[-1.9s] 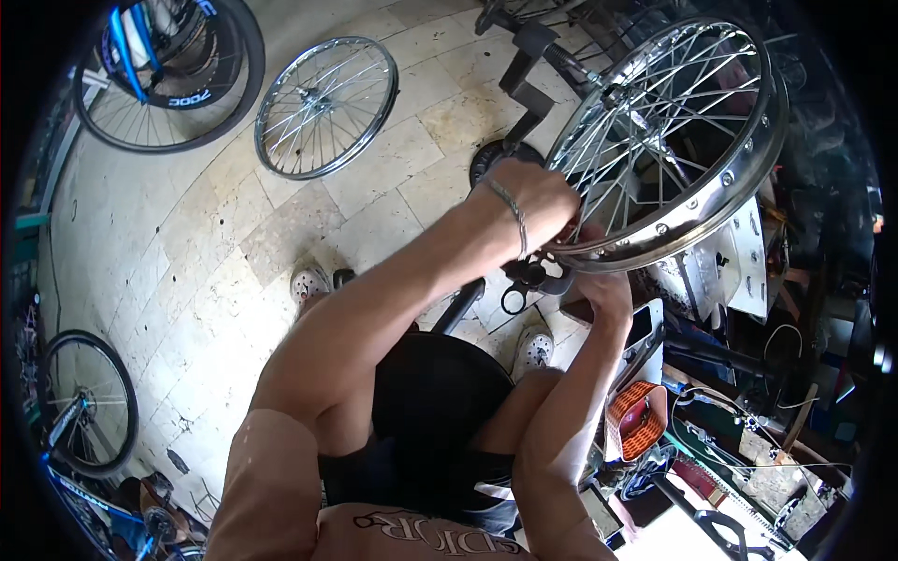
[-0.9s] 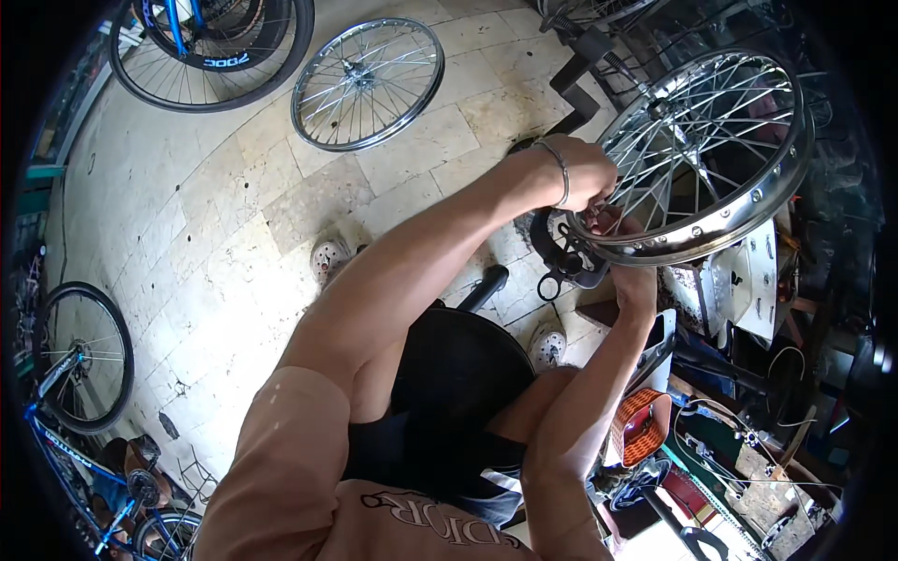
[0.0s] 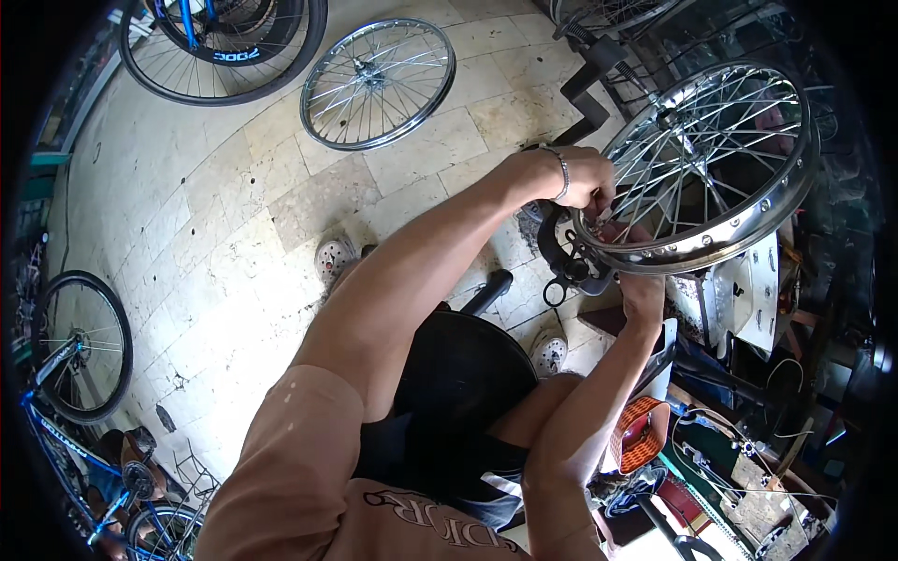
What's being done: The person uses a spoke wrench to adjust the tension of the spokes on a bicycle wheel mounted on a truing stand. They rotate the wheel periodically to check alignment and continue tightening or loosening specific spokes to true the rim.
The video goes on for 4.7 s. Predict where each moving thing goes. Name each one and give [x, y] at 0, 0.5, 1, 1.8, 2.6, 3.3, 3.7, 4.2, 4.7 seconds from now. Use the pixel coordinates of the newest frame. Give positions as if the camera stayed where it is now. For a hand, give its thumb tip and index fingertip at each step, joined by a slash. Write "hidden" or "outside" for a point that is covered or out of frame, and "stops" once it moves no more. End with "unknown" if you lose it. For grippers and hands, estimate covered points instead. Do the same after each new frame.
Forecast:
chrome spoked wheel: [695, 165] [709, 177] [689, 167] [694, 169] [696, 169] [701, 165] [700, 166] [706, 172] [695, 167]
left hand: [587, 208]/[601, 212] [596, 225]/[600, 227] [585, 214]/[603, 218] [572, 202]/[578, 202] [586, 231]/[597, 221] [572, 217]/[575, 217] [585, 208]/[590, 208] [585, 204]/[587, 212] [577, 210]/[589, 210]
right hand: [615, 240]/[613, 225] [607, 253]/[615, 236] [611, 241]/[610, 227] [640, 261]/[632, 242] [616, 252]/[611, 246] [610, 254]/[610, 237] [614, 247]/[613, 234] [610, 259]/[613, 242] [610, 249]/[611, 237]

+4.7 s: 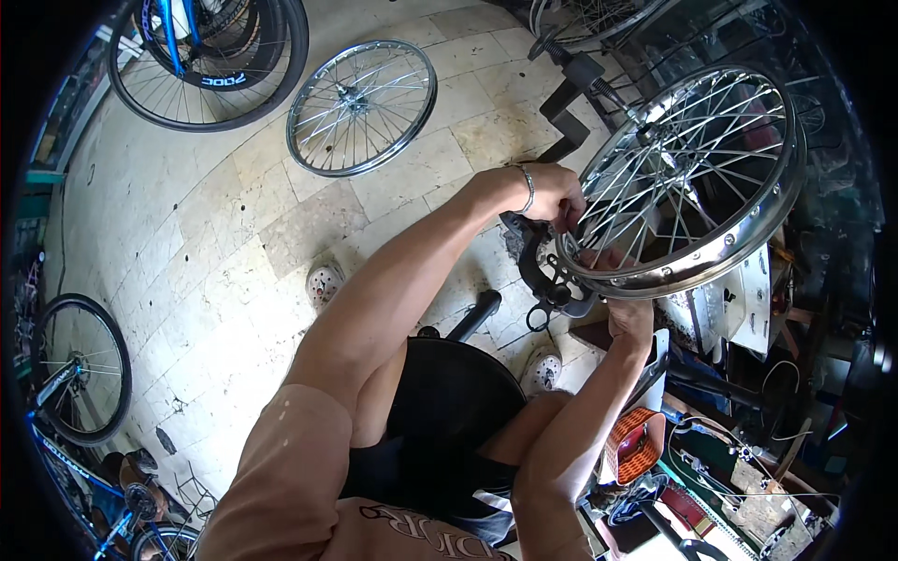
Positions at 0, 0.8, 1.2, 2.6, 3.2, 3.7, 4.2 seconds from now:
small metal spoke wrench: [575, 237] [588, 254] hidden [568, 236] [570, 247] [575, 244] hidden

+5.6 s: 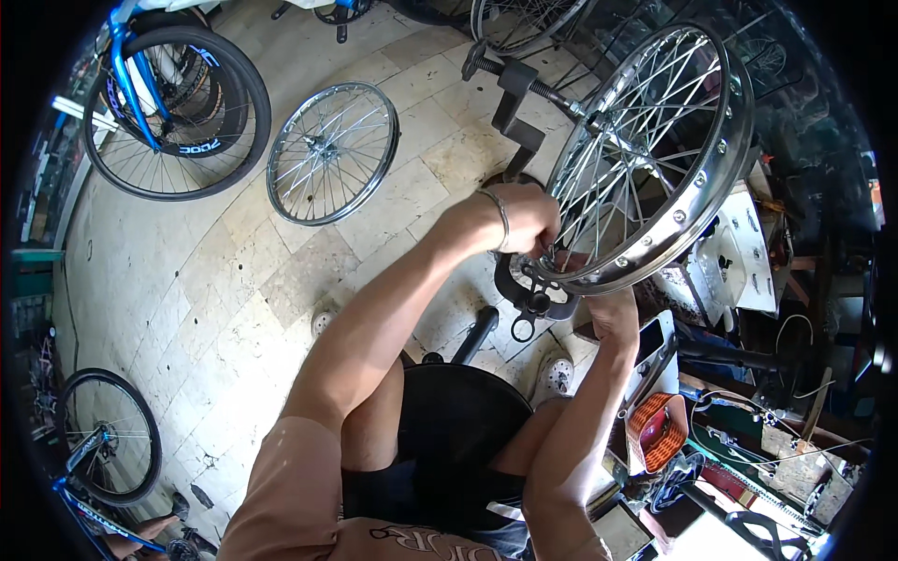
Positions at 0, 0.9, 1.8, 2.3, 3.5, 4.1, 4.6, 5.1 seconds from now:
left hand: [530, 249]/[538, 244] [528, 243]/[540, 245] [516, 232]/[523, 226] [525, 244]/[536, 240] [536, 255]/[550, 249] [539, 228]/[548, 230] [537, 252]/[547, 244] [538, 248]/[545, 242]
right hand: [566, 275]/[567, 257] [556, 268]/[559, 260] [563, 272]/[564, 259] [558, 263]/[561, 251] [556, 265]/[563, 257] [561, 264]/[565, 246] [569, 255]/[563, 248] [565, 261]/[566, 248]

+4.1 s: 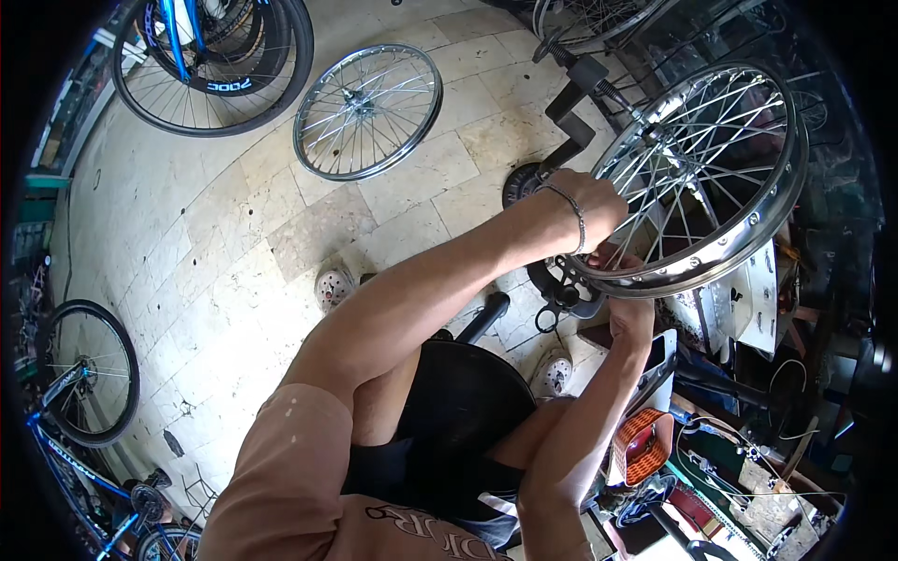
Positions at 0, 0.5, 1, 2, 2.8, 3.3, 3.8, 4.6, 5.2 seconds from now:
small metal spoke wrench: hidden [586, 252] [591, 244] [593, 246] [584, 239] [584, 236] [584, 232] [588, 251] [583, 244]
left hand: [581, 224]/[589, 228] [573, 247]/[583, 241] [573, 244]/[580, 239] [573, 242]/[588, 242] [565, 237]/[575, 232] [592, 242]/[592, 244] [566, 227]/[575, 220] [574, 246]/[583, 241] [575, 232]/[570, 222]

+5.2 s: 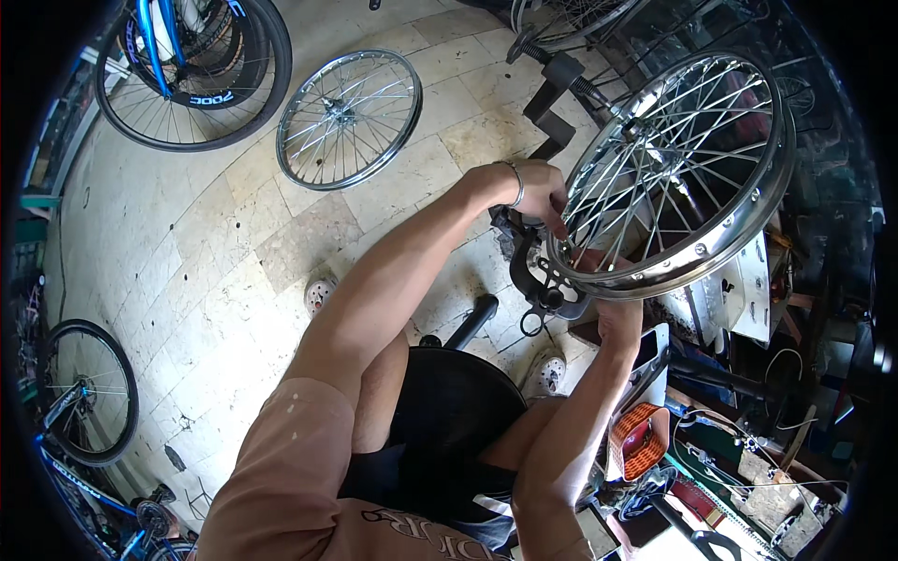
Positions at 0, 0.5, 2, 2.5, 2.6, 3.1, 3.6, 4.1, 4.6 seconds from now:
chrome spoked wheel: [668, 170] [673, 171] [670, 172] [670, 171] [671, 172] [669, 170] [665, 165] [641, 157] [643, 154]
left hand: [559, 233]/[555, 223] [577, 266]/[569, 268] [550, 220]/[562, 219] [540, 222]/[547, 218] [545, 228]/[552, 225] [542, 227]/[554, 227] [559, 250]/[554, 249] [543, 225]/[556, 224] [539, 240]/[545, 237]

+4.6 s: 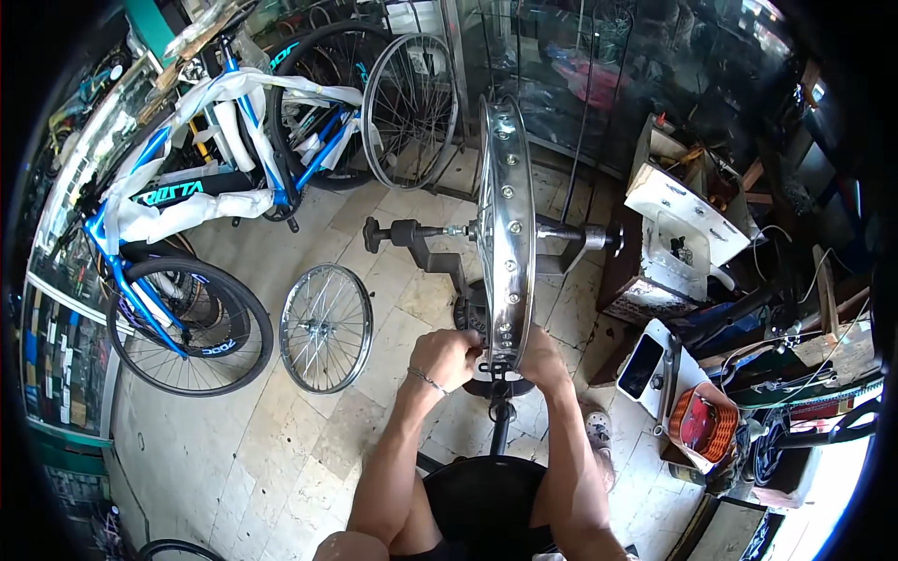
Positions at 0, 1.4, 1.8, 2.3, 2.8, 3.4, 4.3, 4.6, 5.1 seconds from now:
chrome spoked wheel: [505, 231] [514, 233] [522, 226] [524, 227] [519, 232] stops
left hand: [472, 353]/[476, 348] [491, 340]/[488, 337] [491, 339]/[485, 339] [476, 347]/[467, 337] [478, 347]/[473, 338] [491, 347]/[491, 338] [498, 349]/[500, 336] stops
right hand: [507, 337]/[509, 337] [511, 346]/[508, 340] [516, 341]/[513, 326] [524, 343]/[524, 330] [517, 342]/[519, 336] [516, 346]/[514, 335] [518, 346]/[517, 337] [517, 348]/[515, 334] [524, 340]/[518, 328]

